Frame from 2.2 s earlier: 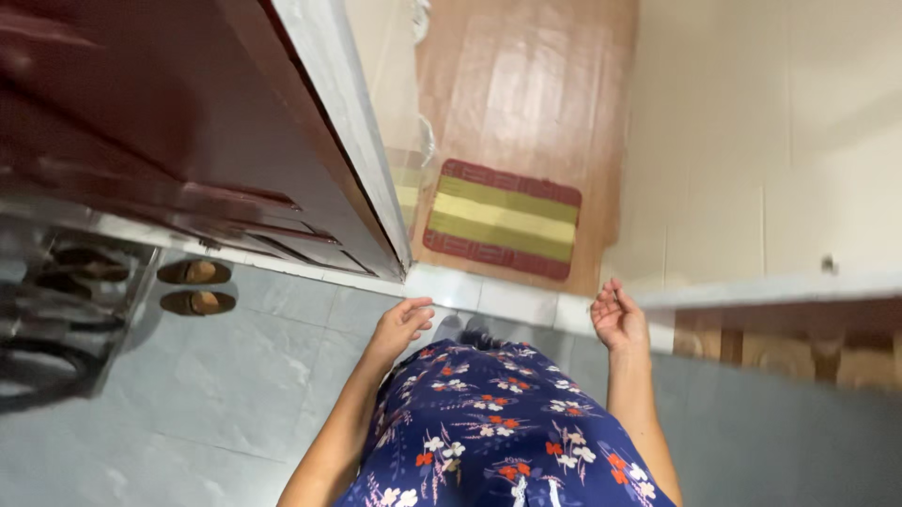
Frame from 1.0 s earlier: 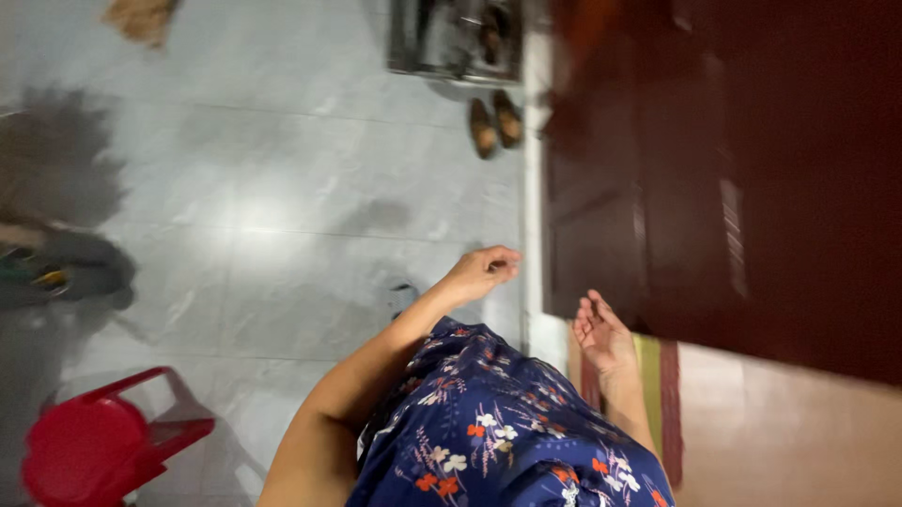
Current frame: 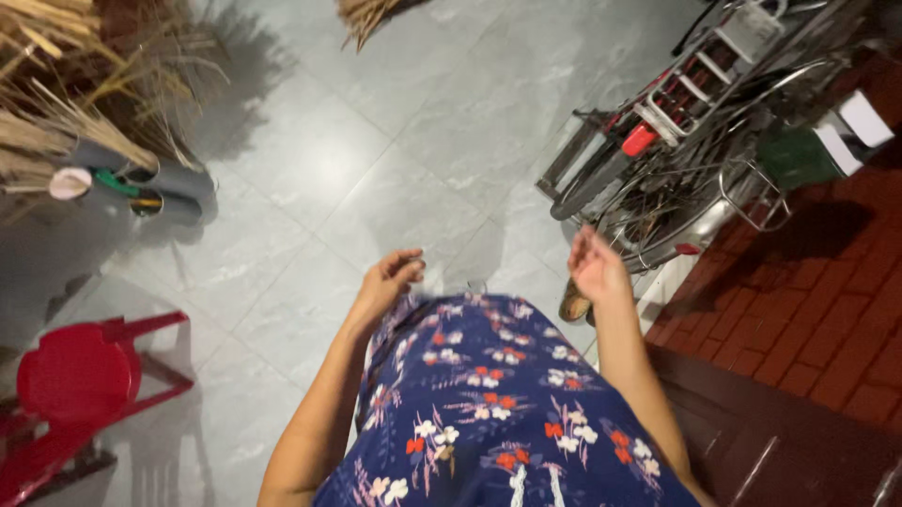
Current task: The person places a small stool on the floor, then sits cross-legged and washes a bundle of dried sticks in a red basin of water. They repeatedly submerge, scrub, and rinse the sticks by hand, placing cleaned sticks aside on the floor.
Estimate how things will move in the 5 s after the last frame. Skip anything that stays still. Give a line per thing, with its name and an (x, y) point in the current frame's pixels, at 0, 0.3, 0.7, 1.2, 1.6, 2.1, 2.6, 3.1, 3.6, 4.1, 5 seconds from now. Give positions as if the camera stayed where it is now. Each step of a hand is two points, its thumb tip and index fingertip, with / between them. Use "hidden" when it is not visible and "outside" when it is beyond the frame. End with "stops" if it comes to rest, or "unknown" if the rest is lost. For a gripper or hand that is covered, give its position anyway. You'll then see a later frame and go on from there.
left hand: (415, 268)/(419, 257) (397, 210)/(399, 206) (392, 43)/(393, 47) outside outside outside outside outside outside outside outside
right hand: (596, 239)/(588, 232) (594, 150)/(586, 144) (609, 19)/(601, 16) outside outside outside outside outside outside outside outside

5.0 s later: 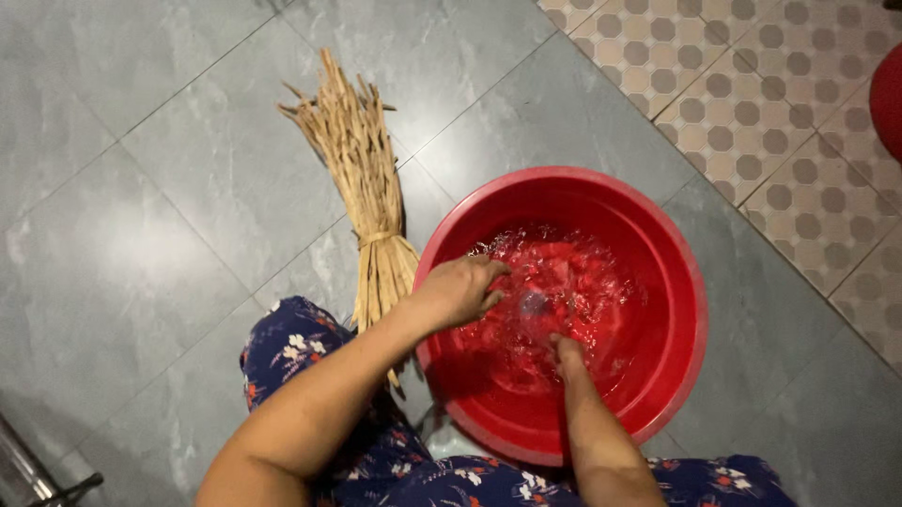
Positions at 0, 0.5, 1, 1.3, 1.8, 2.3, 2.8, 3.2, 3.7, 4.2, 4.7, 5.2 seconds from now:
large bundle of dried sticks: (366, 197) (366, 197) (366, 197) (366, 197) (366, 197) (372, 196) (388, 163) (512, 228) (575, 282) (538, 283) (543, 295) (547, 280)
dried tying strand: (379, 238) (379, 238) (379, 238) (379, 238) (379, 238) (390, 238) (375, 151) (517, 263) (570, 324) (553, 311) (561, 334) (568, 315)
left hand: (502, 297)/(504, 268) (474, 319)/(474, 297) (505, 295)/(495, 279) (513, 277)/(512, 267) (446, 187)/(430, 162) (406, 240)/(358, 229) (386, 161)/(318, 105) (489, 271)/(491, 205) (564, 313)/(528, 215) (528, 266)/(539, 246) (535, 295)/(536, 247) (546, 296)/(539, 241)
right hand: (544, 326)/(542, 324) (512, 313)/(503, 321) (537, 306)/(517, 307) (533, 306)/(539, 288) (536, 334)/(538, 324) (545, 341)/(540, 331) (540, 299)/(537, 285) (649, 301)/(664, 251) (573, 307)/(621, 266) (591, 315)/(592, 298) (578, 314)/(578, 319) (604, 306)/(602, 303)

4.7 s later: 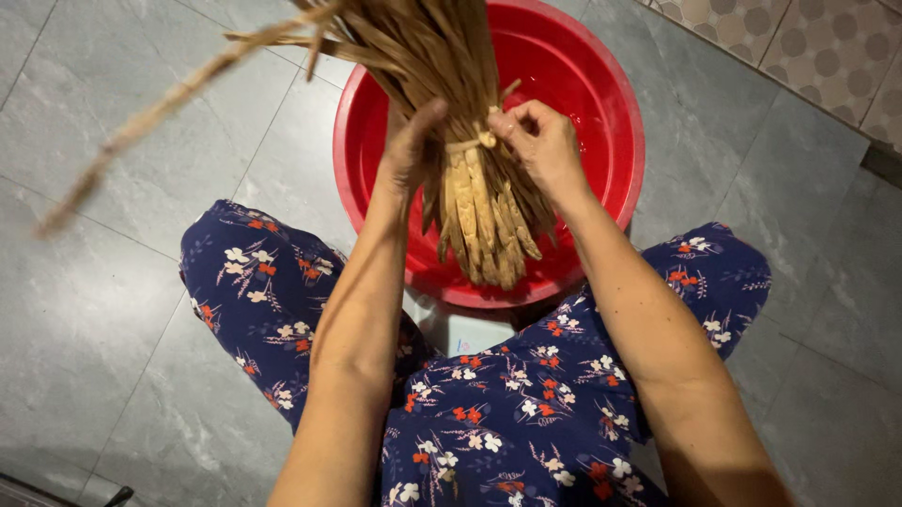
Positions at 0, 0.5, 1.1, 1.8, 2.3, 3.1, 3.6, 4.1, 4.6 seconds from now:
large bundle of dried sticks: (454, 113) (451, 93) (459, 111) (444, 107) (435, 102) (415, 112) (407, 109) (418, 122) (408, 113)
dried tying strand: (482, 139) (487, 127) (498, 135) (481, 110) (471, 108) (469, 142) (458, 142) (504, 139) (514, 122)
left hand: (439, 106)/(428, 63) (452, 105)/(429, 54) (451, 116)/(427, 74) (426, 94)/(432, 78) (414, 95)/(417, 73) (461, 155)/(459, 144) (467, 152)/(453, 140) (430, 148)/(425, 142) (453, 138)/(487, 94)
right hand: (497, 118)/(503, 129) (527, 109)/(523, 105) (522, 117)/(529, 101) (502, 112)/(510, 99) (514, 107)/(512, 95) (493, 149)/(483, 141) (477, 168)/(475, 123) (521, 126)/(522, 129) (494, 133)/(493, 137)

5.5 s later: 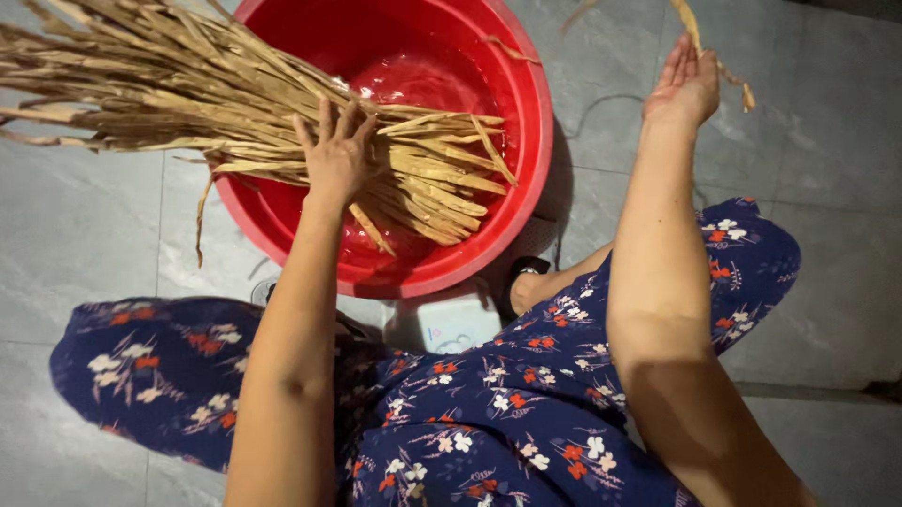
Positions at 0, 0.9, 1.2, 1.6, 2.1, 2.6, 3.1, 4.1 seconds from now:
large bundle of dried sticks: (268, 120) (303, 137) (300, 134) (338, 136) (371, 147) (375, 138) (374, 136) (354, 116)
dried tying strand: (698, 39) (578, 132) stops
left hand: (388, 164)/(377, 104) (337, 159)/(298, 154) (352, 161)/(347, 152) (380, 141)/(359, 137) (405, 139)/(381, 154) (391, 144)/(349, 161) (432, 199)/(368, 183) (353, 127)/(350, 133)
right hand: (721, 44)/(704, 34) (382, 102)/(416, 54) (382, 92)/(391, 94) (387, 189)/(393, 121) (415, 187)/(416, 125) (414, 151)/(441, 115) (411, 193)/(439, 121) (398, 94)/(401, 49)

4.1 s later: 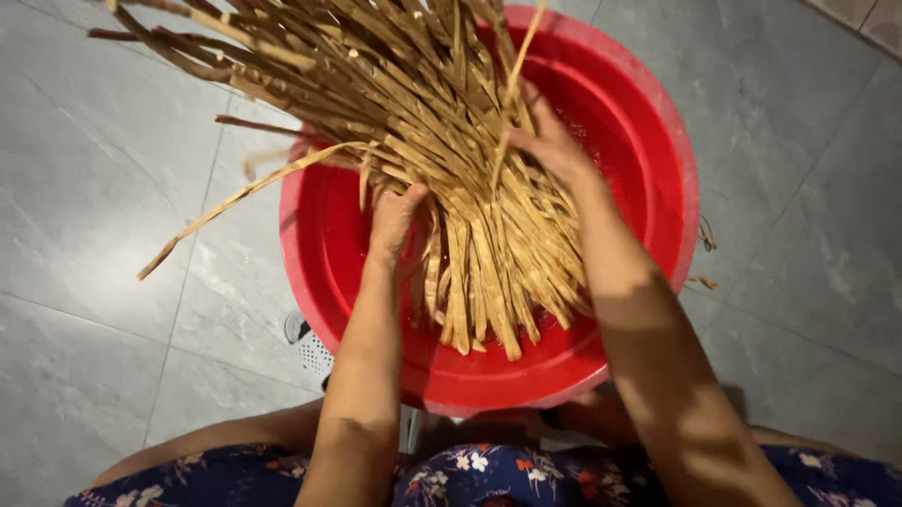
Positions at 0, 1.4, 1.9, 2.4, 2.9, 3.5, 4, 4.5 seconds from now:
large bundle of dried sticks: (437, 148) (487, 223) (478, 234) (498, 230) (535, 211) (554, 99) (551, 119) (550, 124)
left hand: (436, 175)/(424, 160) (471, 211)/(464, 211) (490, 245)/(468, 212) (500, 206)/(463, 195) (553, 231)/(531, 129) (557, 101)/(557, 42) (568, 83)/(562, 61) (572, 81)/(567, 48)
right hand: (496, 135)/(514, 73) (477, 102)/(487, 84) (448, 129)/(485, 103) (542, 182)/(540, 181) (568, 162)/(554, 165) (637, 109)/(644, 57) (605, 116)/(618, 81) (615, 102)/(624, 68)

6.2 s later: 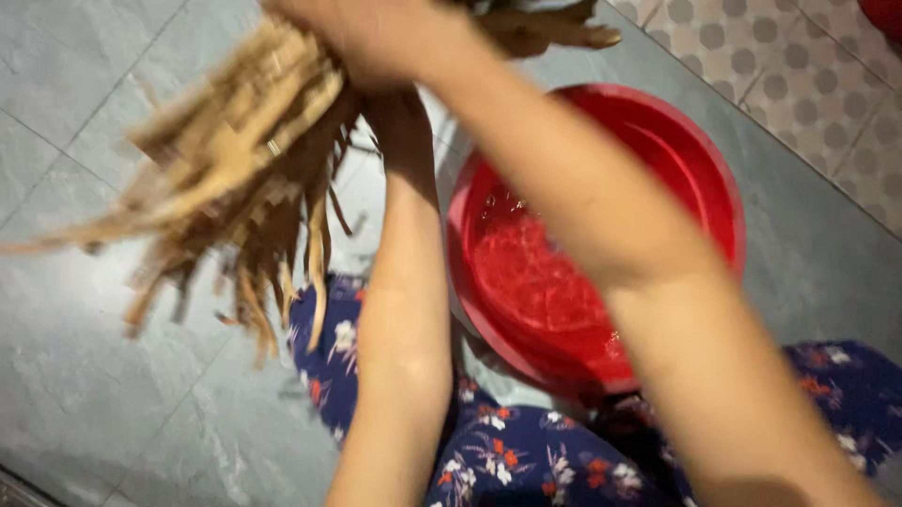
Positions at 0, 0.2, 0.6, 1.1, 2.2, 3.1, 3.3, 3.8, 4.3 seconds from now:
large bundle of dried sticks: (289, 99) (361, 158) (372, 203) (370, 187) stops
small handful of dried sticks: hidden hidden hidden (281, 186) (281, 186) (296, 127) (289, 92) (470, 141) (574, 190)
left hand: (364, 56)/(359, 24) (373, 154)/(379, 126) (377, 202)/(390, 194) (420, 211)/(414, 223) (333, 182)/(301, 136) (306, 143)/(296, 131) (303, 99)/(295, 89) (508, 190)/(518, 184) (548, 248)/(576, 223)
right hand: (345, 81)/(285, 33) (360, 164)/(311, 127) (375, 246)/(326, 203) (513, 280)/(509, 258) (490, 383)/(497, 325) (475, 361)/(483, 304) (468, 352)/(477, 296) (548, 264)/(602, 229) (581, 238)/(585, 238)

